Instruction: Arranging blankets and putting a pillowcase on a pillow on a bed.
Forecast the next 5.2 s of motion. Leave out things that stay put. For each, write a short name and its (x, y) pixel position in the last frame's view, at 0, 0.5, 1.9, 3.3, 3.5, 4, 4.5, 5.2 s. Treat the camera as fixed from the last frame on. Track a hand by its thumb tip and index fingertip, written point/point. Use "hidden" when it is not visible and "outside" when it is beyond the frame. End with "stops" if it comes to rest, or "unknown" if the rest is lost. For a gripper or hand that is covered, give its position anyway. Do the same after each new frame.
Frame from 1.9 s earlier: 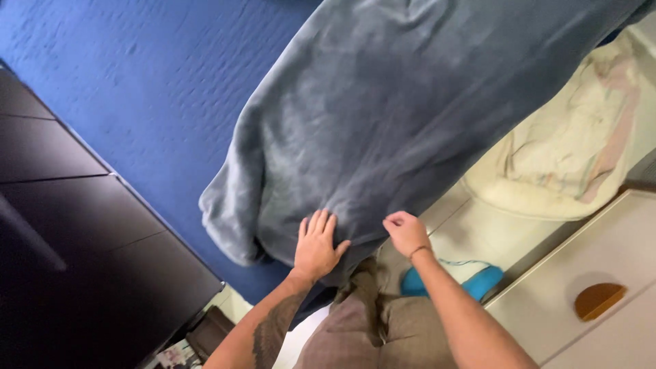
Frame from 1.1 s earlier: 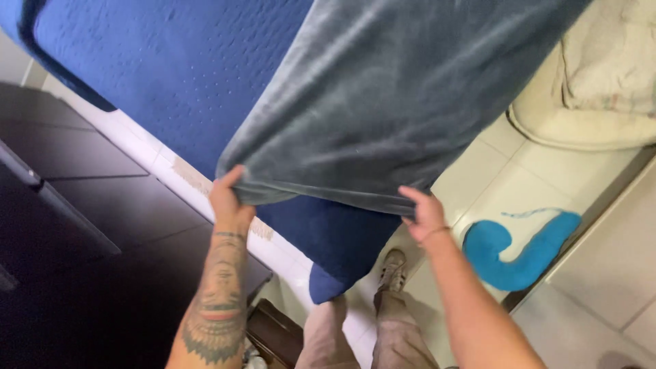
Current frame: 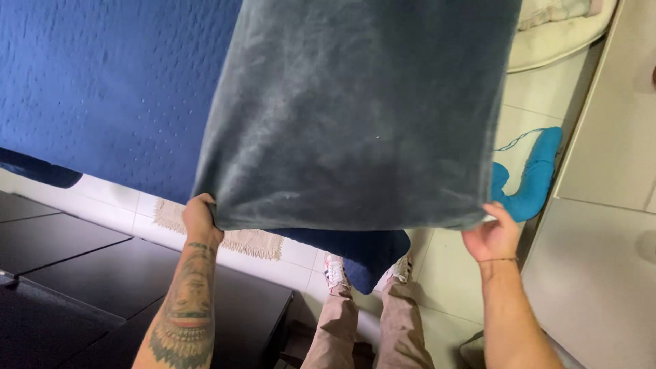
gray fleece blanket: (374, 46) (371, 50) (380, 21) (380, 21) (380, 21) (380, 21) outside outside
left hand: (212, 199)/(206, 200) (208, 181)/(206, 178) (382, 198)/(353, 168) (583, 88)/(554, 76) outside outside outside outside
right hand: (481, 204)/(478, 190) (462, 210)/(457, 194) (399, 190)/(447, 174) outside outside outside outside outside

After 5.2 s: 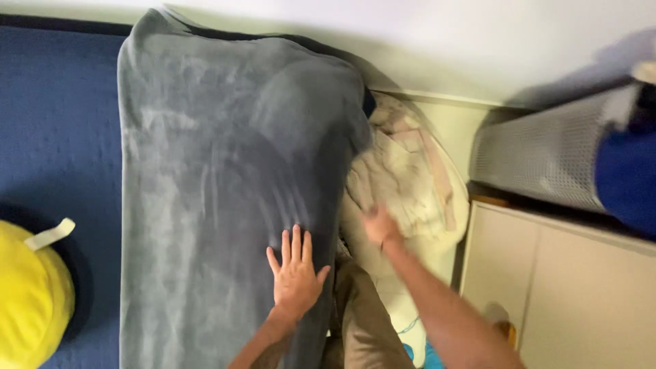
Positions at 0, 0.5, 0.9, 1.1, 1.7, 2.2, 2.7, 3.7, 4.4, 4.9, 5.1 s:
turquoise neck pillow: (430, 357) (430, 357) (430, 357) (430, 357) (430, 357) (465, 343) outside (211, 341) (165, 298) stops
left hand: (328, 268)/(303, 231) (340, 365)/(330, 345) outside/(362, 357) outside/(393, 362) outside outside outside outside outside outside outside
right hand: (364, 207)/(380, 200) (400, 313)/(406, 305) (427, 352)/(430, 347) outside outside/(449, 368) (426, 367)/(442, 344) outside outside outside outside outside

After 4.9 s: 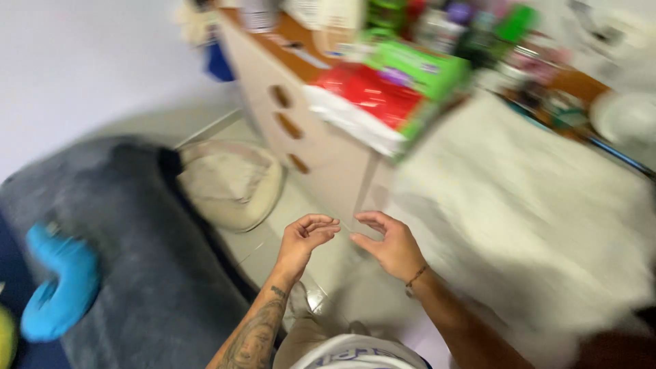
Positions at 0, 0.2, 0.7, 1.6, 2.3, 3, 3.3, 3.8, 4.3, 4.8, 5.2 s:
cream bed pillow: hidden (532, 361) (532, 361) (510, 363) outside outside outside (116, 351) (108, 362) stops
left hand: (329, 232)/(330, 221) (407, 276)/(410, 263) outside outside outside/(336, 340) outside outside (97, 365)/outside outside (275, 353)/(258, 315) (426, 355)/(411, 319)
right hand: (353, 237)/(356, 217) (430, 276)/(435, 257) outside (522, 331)/(534, 316) (559, 368)/outside (166, 344)/(167, 317) outside (137, 344)/(159, 316) outside/(154, 355) (304, 337)/(304, 311) (555, 277)/(576, 263)

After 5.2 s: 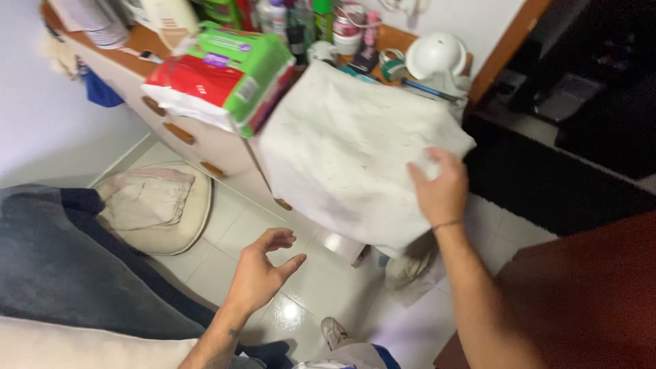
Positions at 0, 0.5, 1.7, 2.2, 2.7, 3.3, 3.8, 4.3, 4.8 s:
off-white pillowcase: (359, 154) (348, 166) (272, 251) (220, 271) (138, 354) (88, 363) (118, 341) (96, 351) outside
left hand: (304, 258)/(292, 235) (342, 250)/(333, 238) (245, 230)/(242, 209) outside/(146, 356) outside outside outside outside outside
right hand: (405, 170)/(420, 155) (438, 123)/(452, 116) (311, 284)/(306, 228) (114, 297)/(109, 283) outside outside outside outside outside

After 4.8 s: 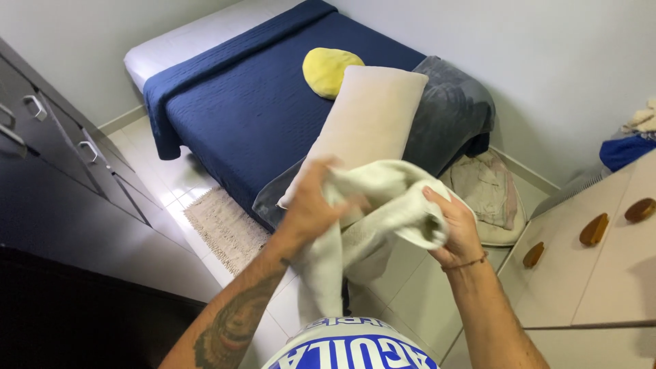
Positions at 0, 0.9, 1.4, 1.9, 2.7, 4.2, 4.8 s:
off-white pillowcase: (364, 215) (329, 244) (352, 236) (390, 258) (399, 280) (387, 302) (401, 305)
left hand: (355, 202)/(338, 163) (359, 217)/(366, 211) (233, 202)/(234, 202) (269, 172)/(277, 166) (294, 213)/(298, 213) (294, 249)/(295, 239) (289, 262)/(295, 264)
right hand: (427, 189)/(415, 183) (382, 226)/(376, 204) (468, 196)/(455, 183) (572, 295)/(567, 294) (527, 302)/(523, 298) (504, 331)/(496, 326) (533, 309)/(522, 300)

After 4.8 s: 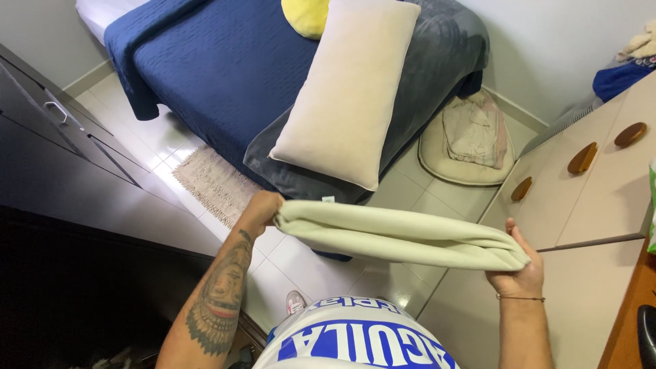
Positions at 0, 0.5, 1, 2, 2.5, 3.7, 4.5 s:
off-white pillowcase: (395, 236) (430, 262) (473, 251) (407, 248) (405, 252) (384, 228) (393, 244)
left hand: (282, 206)/(288, 207) (341, 243)/(330, 233) (374, 253)/(352, 240) (317, 208)/(315, 210) (298, 238)/(304, 230) (280, 195)/(291, 195) (293, 226)/(294, 217)
right hand: (520, 228)/(511, 222) (510, 219)/(499, 215) (582, 220)/(564, 215) (498, 249)/(498, 228) (498, 255)/(502, 244) (497, 230)/(489, 221) (491, 252)/(491, 236)

